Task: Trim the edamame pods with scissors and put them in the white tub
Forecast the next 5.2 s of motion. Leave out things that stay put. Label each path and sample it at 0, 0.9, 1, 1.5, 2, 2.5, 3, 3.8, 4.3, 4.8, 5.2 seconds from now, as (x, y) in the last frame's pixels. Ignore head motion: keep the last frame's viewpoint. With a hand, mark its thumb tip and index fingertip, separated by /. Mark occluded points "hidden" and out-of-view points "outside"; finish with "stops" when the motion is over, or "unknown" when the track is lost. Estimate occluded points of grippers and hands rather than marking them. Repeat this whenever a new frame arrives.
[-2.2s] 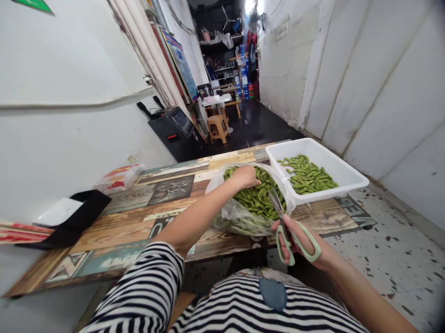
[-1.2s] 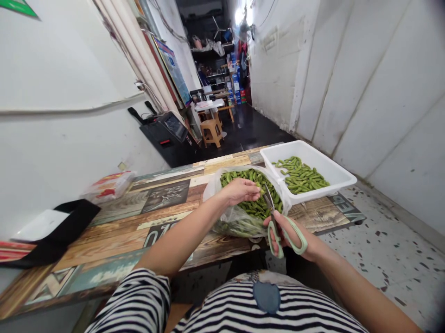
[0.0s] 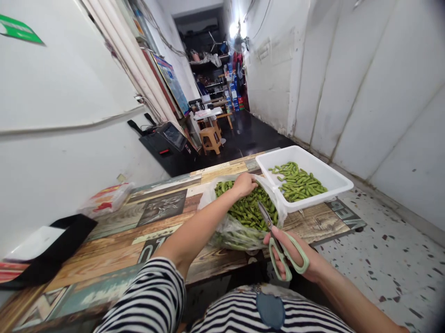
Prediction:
scissors with pale green handles: (277, 238) (267, 229) (267, 228) (269, 235) (268, 230) (277, 232) (275, 232) (269, 232) (272, 233) (278, 239) (284, 242)
green edamame pod: hidden hidden hidden hidden hidden hidden (251, 193) (252, 198) (255, 201) hidden hidden
left hand: (256, 187)/(255, 188) (248, 203)/(246, 207) (248, 204)/(245, 208) (249, 208)/(247, 211) (255, 199)/(246, 201) (261, 192)/(255, 194) (252, 196)/(251, 199) (256, 200)/(253, 200) (260, 202)/(254, 207) unknown
right hand: (272, 226)/(265, 241) (262, 217)/(256, 232) (262, 216)/(256, 231) (261, 220)/(259, 237) (261, 220)/(256, 232) (275, 220)/(267, 235) (268, 222)/(265, 234) (263, 221)/(260, 237) (264, 222)/(264, 237) (275, 225)/(266, 239) (279, 231)/(272, 241)

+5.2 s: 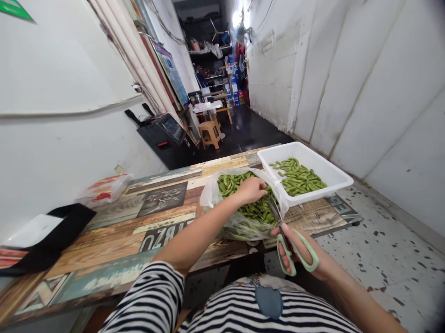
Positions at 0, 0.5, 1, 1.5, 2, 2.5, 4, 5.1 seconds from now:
scissors with pale green handles: (285, 233) (278, 225) (275, 223) (276, 222) (280, 223) (275, 224) (284, 230) (273, 223)
green edamame pod: hidden (259, 197) (252, 189) (248, 189) hidden hidden hidden hidden
left hand: (267, 194)/(264, 196) (260, 201)/(259, 208) (257, 189)/(249, 191) (250, 186)/(245, 185) (259, 192)/(256, 191) (262, 192)/(256, 195) (261, 188)/(266, 187) (256, 191)/(249, 190)
right hand: (281, 222)/(273, 233) (268, 217)/(269, 229) (271, 214)/(265, 228) (270, 212)/(266, 226) (273, 213)/(269, 226) (266, 215)/(265, 228) (280, 218)/(272, 232) (268, 214)/(262, 227)

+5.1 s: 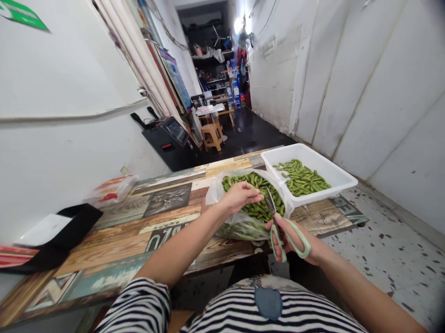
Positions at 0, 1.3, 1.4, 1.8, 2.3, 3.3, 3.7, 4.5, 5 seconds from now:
scissors with pale green handles: (279, 223) (281, 221) (280, 220) (278, 222) (281, 218) (285, 231) (279, 220) stops
left hand: (261, 191)/(254, 190) (255, 193)/(259, 188) (257, 194)/(260, 191) (266, 197)/(262, 196) (267, 191)/(261, 194) (263, 188)/(268, 187) (258, 192)/(256, 189) (254, 194)/(254, 192) (264, 198)/(260, 198)
right hand: (273, 214)/(267, 227) (276, 209)/(270, 224) (275, 208)/(269, 223) (269, 210)/(269, 225) (275, 209)/(270, 223) (280, 218)/(274, 233) (275, 210)/(269, 225) stops

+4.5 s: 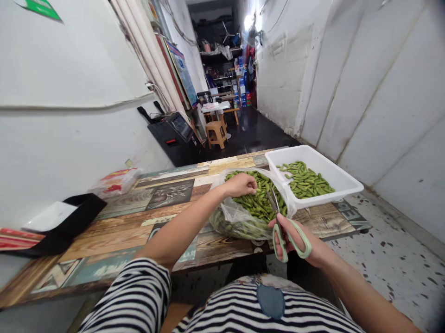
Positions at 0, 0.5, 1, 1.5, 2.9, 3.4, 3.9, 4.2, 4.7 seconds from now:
green edamame pod: (257, 190) (263, 196) (266, 194) hidden hidden hidden hidden hidden hidden
green edamame pod: hidden hidden hidden hidden hidden hidden hidden (255, 192) (264, 198)
left hand: (256, 194)/(257, 191) (267, 198)/(263, 198) (269, 192)/(261, 191) (260, 182)/(258, 184) (269, 192)/(264, 196) (257, 186)/(258, 188) (258, 200)/(257, 201) (259, 198)/(259, 197) (261, 200)/(260, 202)
right hand: (276, 213)/(270, 226) (272, 213)/(272, 228) (275, 209)/(268, 222) (285, 211)/(276, 226) (275, 209)/(267, 224) (284, 211)/(274, 224) (282, 216)/(275, 230) (277, 218)/(271, 233) (270, 219)/(275, 232)

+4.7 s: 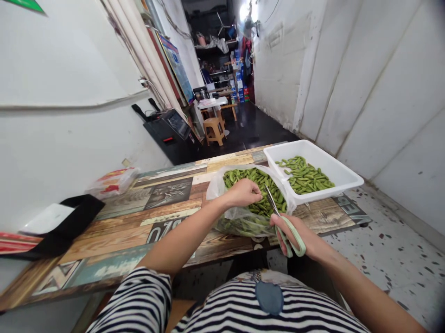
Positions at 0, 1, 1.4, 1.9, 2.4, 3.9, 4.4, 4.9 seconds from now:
scissors with pale green handles: (282, 222) (292, 227) (286, 228) (286, 225) (289, 222) (290, 222) (294, 228) (287, 227)
left hand: (260, 197)/(260, 199) (263, 203)/(260, 202) (268, 196)/(265, 196) (266, 196)/(265, 195) (255, 184)/(260, 182) (275, 179)/(274, 181) (258, 207)/(261, 208) (263, 196)/(263, 192)
right hand: (269, 216)/(275, 229) (289, 216)/(280, 229) (277, 220)/(275, 233) (278, 216)/(274, 228) (284, 212)/(275, 224) (282, 213)/(280, 226) (291, 223)/(279, 230) (279, 217)/(274, 228)

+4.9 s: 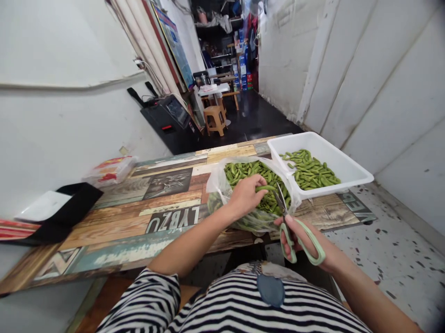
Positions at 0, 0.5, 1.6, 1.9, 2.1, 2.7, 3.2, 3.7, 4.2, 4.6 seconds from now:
left hand: (266, 191)/(266, 187) (268, 197)/(265, 196) (273, 176)/(263, 179) (278, 156)/(279, 154) (262, 189)/(262, 184) (257, 184)/(261, 175) (272, 193)/(267, 194) (268, 189)/(266, 186) (267, 191)/(266, 194) (254, 187)/(253, 185)
right hand: (283, 214)/(276, 224) (273, 214)/(275, 226) (282, 210)/(274, 224) (290, 215)/(277, 226) (291, 215)/(279, 228) (287, 216)/(276, 226) (276, 211)/(273, 224) (282, 212)/(275, 222) (275, 216)/(281, 230) (289, 210)/(277, 220)

